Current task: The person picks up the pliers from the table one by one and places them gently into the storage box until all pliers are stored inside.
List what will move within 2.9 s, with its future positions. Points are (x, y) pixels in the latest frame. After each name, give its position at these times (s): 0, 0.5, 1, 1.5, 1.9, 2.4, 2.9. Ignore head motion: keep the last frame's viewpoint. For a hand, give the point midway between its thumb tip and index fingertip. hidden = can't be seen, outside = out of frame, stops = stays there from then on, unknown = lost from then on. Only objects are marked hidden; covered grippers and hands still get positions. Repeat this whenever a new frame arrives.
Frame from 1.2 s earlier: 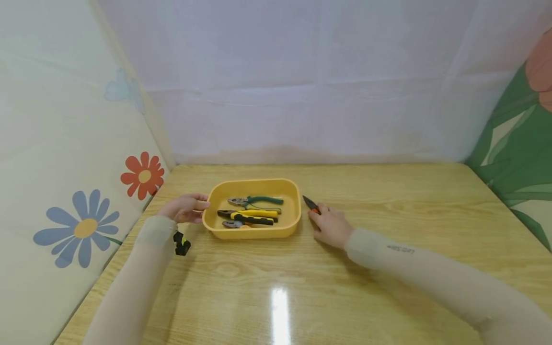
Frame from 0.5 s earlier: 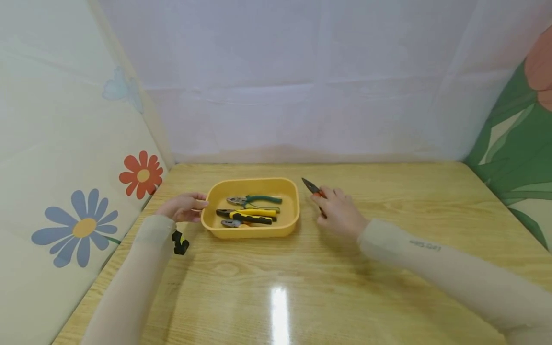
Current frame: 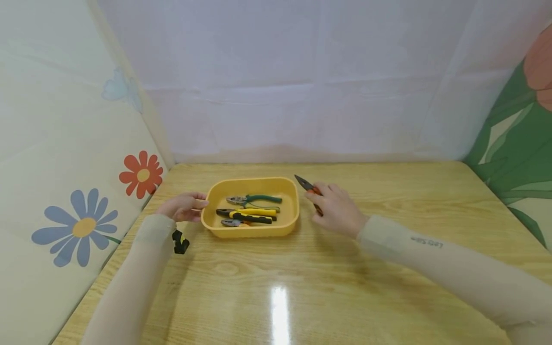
needle-nose pliers with orange and black handles: (314, 191) (297, 189) (280, 188) (269, 186) (263, 185) (256, 195) (251, 199)
right hand: (314, 203) (300, 203) (284, 203) (275, 199) (269, 198) (262, 207) (257, 209)

